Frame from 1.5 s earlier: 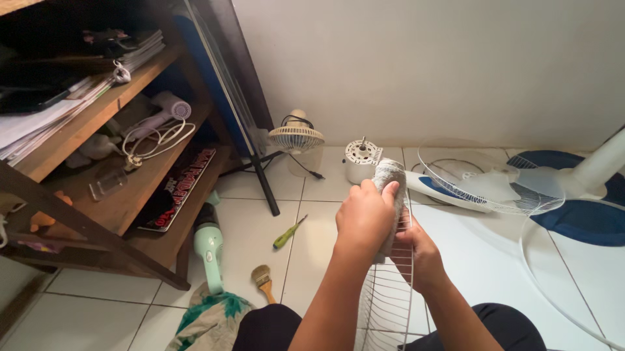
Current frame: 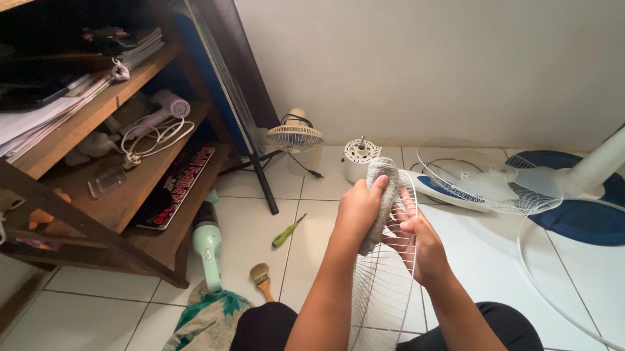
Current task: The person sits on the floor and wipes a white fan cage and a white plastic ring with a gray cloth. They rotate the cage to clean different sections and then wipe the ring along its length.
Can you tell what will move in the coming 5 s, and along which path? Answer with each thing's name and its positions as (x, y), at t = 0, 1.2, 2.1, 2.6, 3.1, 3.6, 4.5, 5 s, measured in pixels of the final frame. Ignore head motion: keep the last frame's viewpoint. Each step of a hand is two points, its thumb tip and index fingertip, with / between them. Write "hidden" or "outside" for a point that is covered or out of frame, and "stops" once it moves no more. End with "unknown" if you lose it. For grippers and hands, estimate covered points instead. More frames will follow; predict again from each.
gray cloth: (379, 205) (355, 233) (371, 222) (374, 223) (374, 223) (375, 222) (388, 207) (390, 193)
left hand: (383, 176)/(372, 193) (357, 208)/(351, 221) (373, 191)/(372, 203) (377, 192)/(372, 206) (376, 193)/(369, 207) (377, 189)/(370, 202) (391, 193)/(369, 202) (397, 194)/(374, 195)
right hand: (407, 224)/(401, 191) (409, 224)/(405, 193) (397, 227)/(393, 191) (397, 228)/(388, 192) (397, 226)/(389, 194) (408, 221)/(390, 200) (399, 225)/(391, 208) (372, 256)/(395, 202)

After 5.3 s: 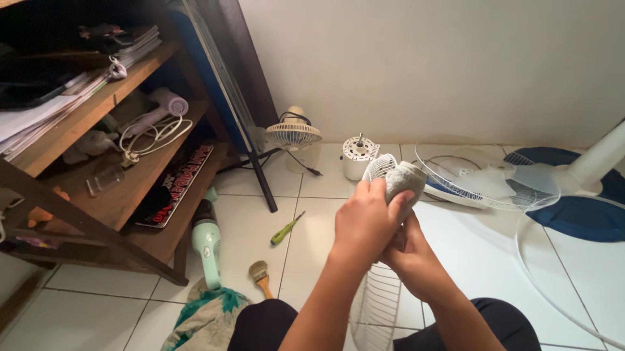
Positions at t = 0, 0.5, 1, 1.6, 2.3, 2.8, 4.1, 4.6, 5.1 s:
gray cloth: (402, 190) (382, 174) (383, 191) (351, 224) (347, 222) (361, 226) (390, 223) (351, 231) (386, 212)
white wire fan cage with blue center badge: (378, 268) (376, 261) (375, 258) (347, 256) (346, 253) (344, 249) (342, 246) (342, 241) (334, 243)
left hand: (409, 194)/(382, 194) (387, 169)/(365, 176) (389, 183)/(366, 189) (352, 201)/(336, 209) (349, 203)/(336, 212) (361, 205)/(348, 211) (393, 225)/(378, 228) (354, 208)/(339, 214) (391, 217)/(374, 218)
right hand: (375, 240)/(385, 197) (391, 220)/(384, 195) (397, 222)/(387, 199) (401, 216)/(397, 202) (405, 224)/(404, 211) (395, 238)/(402, 214) (395, 256)/(414, 234) (388, 263)/(400, 224) (386, 257)/(394, 226)

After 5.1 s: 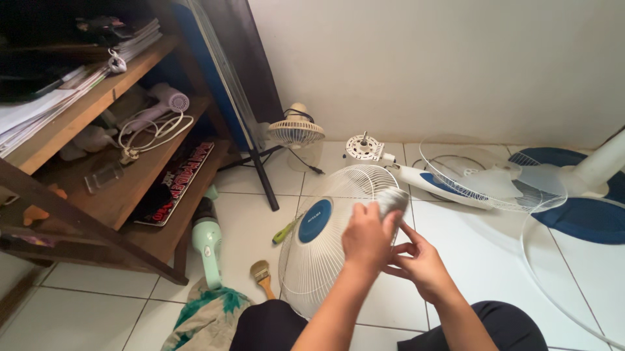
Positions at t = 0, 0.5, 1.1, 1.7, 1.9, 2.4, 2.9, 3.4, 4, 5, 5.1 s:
gray cloth: (391, 210) (377, 216) (350, 215) (364, 212) (350, 217) (369, 203) (392, 212) (346, 219) (342, 222) (381, 240) (348, 225)
white wire fan cage with blue center badge: (337, 241) (339, 237) (341, 239) (349, 237) (343, 235) (343, 237) (342, 237) (348, 242) (352, 243) (356, 247) (359, 249)
left hand: (396, 216)/(378, 216) (381, 213)/(364, 217) (357, 206)/(340, 211) (369, 210)/(353, 212) (356, 205)/(339, 211) (374, 207)/(357, 205) (397, 218)/(379, 212) (354, 208)/(339, 215) (346, 217)/(332, 222) (382, 254)/(373, 235) (356, 224)/(343, 222)
right hand: (390, 256)/(398, 223) (396, 247)/(397, 234) (396, 243)/(395, 237) (410, 234)/(407, 228) (393, 258)/(406, 226) (395, 248)/(398, 224) (393, 252)/(403, 221) (399, 254)/(412, 230) (400, 252)/(421, 240) (386, 283)/(422, 229) (386, 280)/(423, 229)

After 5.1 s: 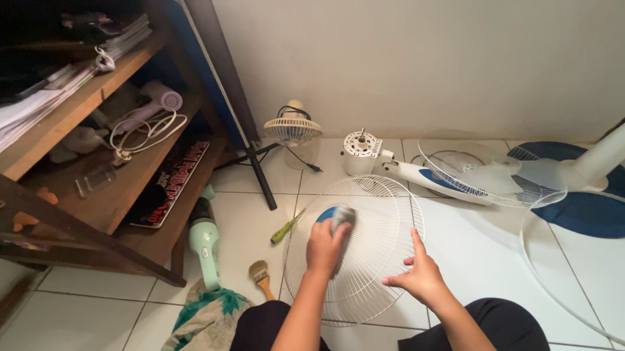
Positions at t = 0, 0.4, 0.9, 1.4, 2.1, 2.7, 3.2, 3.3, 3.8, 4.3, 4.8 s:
gray cloth: (342, 226) (376, 237) (334, 213) (324, 233) (395, 243) (360, 236) (362, 216) (385, 213) (393, 212) (352, 217) (411, 232)
white wire fan cage with blue center badge: (353, 250) (356, 249) (358, 250) (355, 250) (355, 248) (354, 244) (346, 240) (344, 239) stops
left hand: (350, 225)/(337, 224) (382, 251)/(365, 230) (342, 209)/(327, 213) (330, 228)/(317, 226) (399, 256)/(387, 238) (369, 225)/(353, 228) (372, 212)/(353, 214) (394, 217)/(373, 216) (398, 222)/(380, 215) (359, 212)/(340, 212) (414, 245)/(397, 226)
right hand: (382, 281)/(417, 228) (388, 281)/(422, 227) (392, 284)/(420, 227) (394, 285)/(416, 224) (395, 278)/(418, 218) (401, 255)/(425, 230) (392, 263)/(412, 231) (390, 264)/(408, 234) (395, 253)/(395, 234) (401, 251)/(396, 241) (416, 246)/(404, 237)

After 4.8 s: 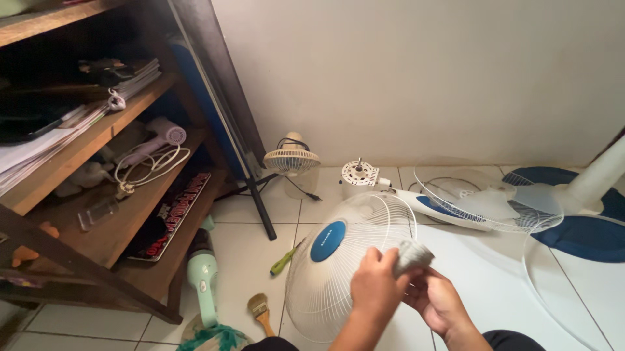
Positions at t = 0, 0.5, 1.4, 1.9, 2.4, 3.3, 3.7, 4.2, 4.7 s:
gray cloth: (411, 258) (346, 250) (332, 254) (358, 255) (353, 225) (332, 192) (329, 189) (370, 194) (356, 201)
white wire fan cage with blue center badge: (347, 265) (351, 266) (353, 273) (374, 286) (378, 285) (375, 254) (377, 253) (353, 281) (354, 289)
left hand: (415, 272)/(397, 253) (354, 238)/(337, 239) (340, 239)/(328, 245) (364, 231)/(362, 233) (358, 202)/(345, 202) (343, 190)/(325, 193) (339, 188)/(321, 192) (379, 203)/(355, 203) (365, 204)/(341, 210)
right hand: (419, 273)/(407, 265) (404, 287)/(413, 264) (396, 282)/(405, 256) (414, 239)/(405, 221) (383, 245)/(371, 236) (382, 213)/(379, 217) (386, 210)/(382, 215) (381, 215)/(380, 222) (372, 222)/(373, 226)

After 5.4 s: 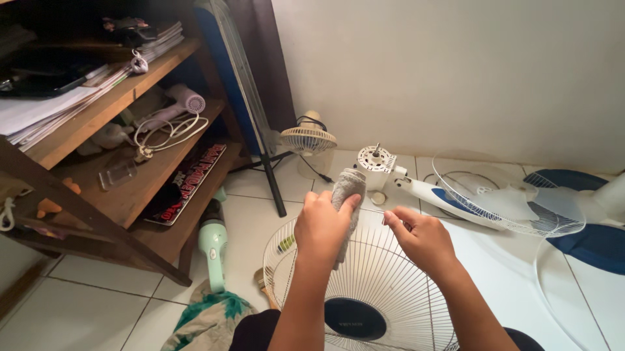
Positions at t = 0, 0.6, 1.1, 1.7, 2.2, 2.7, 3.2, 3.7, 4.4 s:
gray cloth: (347, 200) (380, 205) (382, 196) (374, 192) (368, 197) (365, 198) (363, 200) (359, 201) (344, 206)
white wire fan cage with blue center badge: (359, 286) (372, 281) (373, 281) (371, 284) stops
left hand: (357, 197)/(333, 202) (370, 194)/(353, 183) (369, 195)/(369, 180) (392, 196)/(368, 188) (384, 199)/(362, 194) (379, 199)/(358, 194) (371, 196)/(352, 191) (367, 194)/(348, 192) (350, 192)/(333, 193)
right hand: (386, 215)/(389, 222) (390, 210)/(392, 209) (390, 212)/(390, 206) (386, 216)/(389, 211) (386, 216)/(385, 208) (384, 218)/(382, 208) (384, 219)/(380, 208) (385, 219)/(380, 209) (392, 218)/(388, 209)

